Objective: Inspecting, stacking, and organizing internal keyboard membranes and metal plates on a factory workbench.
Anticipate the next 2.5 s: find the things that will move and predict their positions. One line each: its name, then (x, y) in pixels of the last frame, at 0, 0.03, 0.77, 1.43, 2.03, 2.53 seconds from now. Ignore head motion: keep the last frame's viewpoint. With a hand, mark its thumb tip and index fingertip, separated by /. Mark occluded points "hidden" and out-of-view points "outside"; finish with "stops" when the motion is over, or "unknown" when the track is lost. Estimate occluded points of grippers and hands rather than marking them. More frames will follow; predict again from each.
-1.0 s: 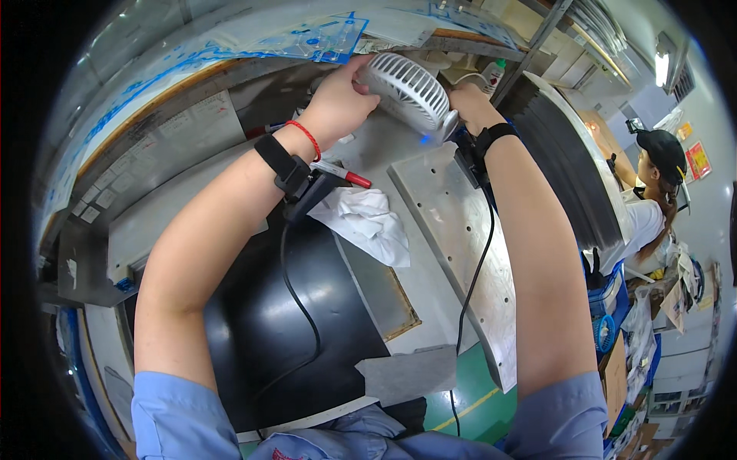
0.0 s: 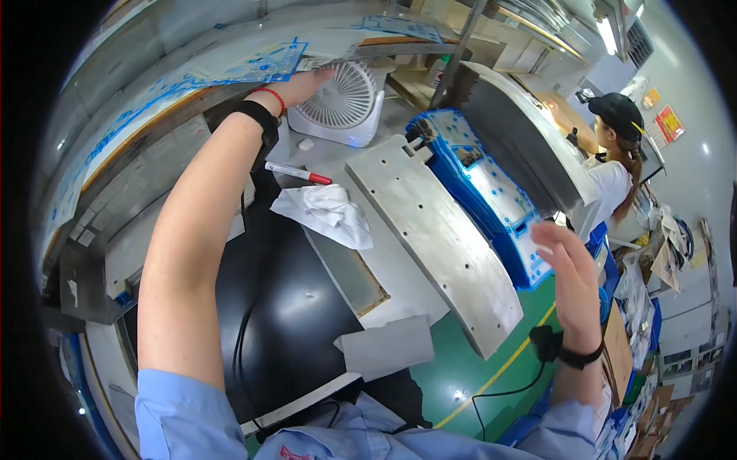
long metal plate with holes: (438, 236) (438, 236) (441, 235) (432, 221) (436, 232) (436, 232)
gray rectangular cloth: (387, 347) (387, 347) (387, 347) (387, 347) (384, 338) (361, 371)
left hand: (335, 76)/(331, 71) (344, 79)/(335, 75) (364, 78)/(354, 61) (361, 87)/(349, 62) (145, 280)/(151, 217) (124, 425)/(111, 408)
right hand: (555, 242)/(542, 226) (567, 261)/(557, 244) (514, 307)/(504, 296) (510, 290)/(495, 278) (375, 368)/(370, 341) (359, 374)/(336, 326)

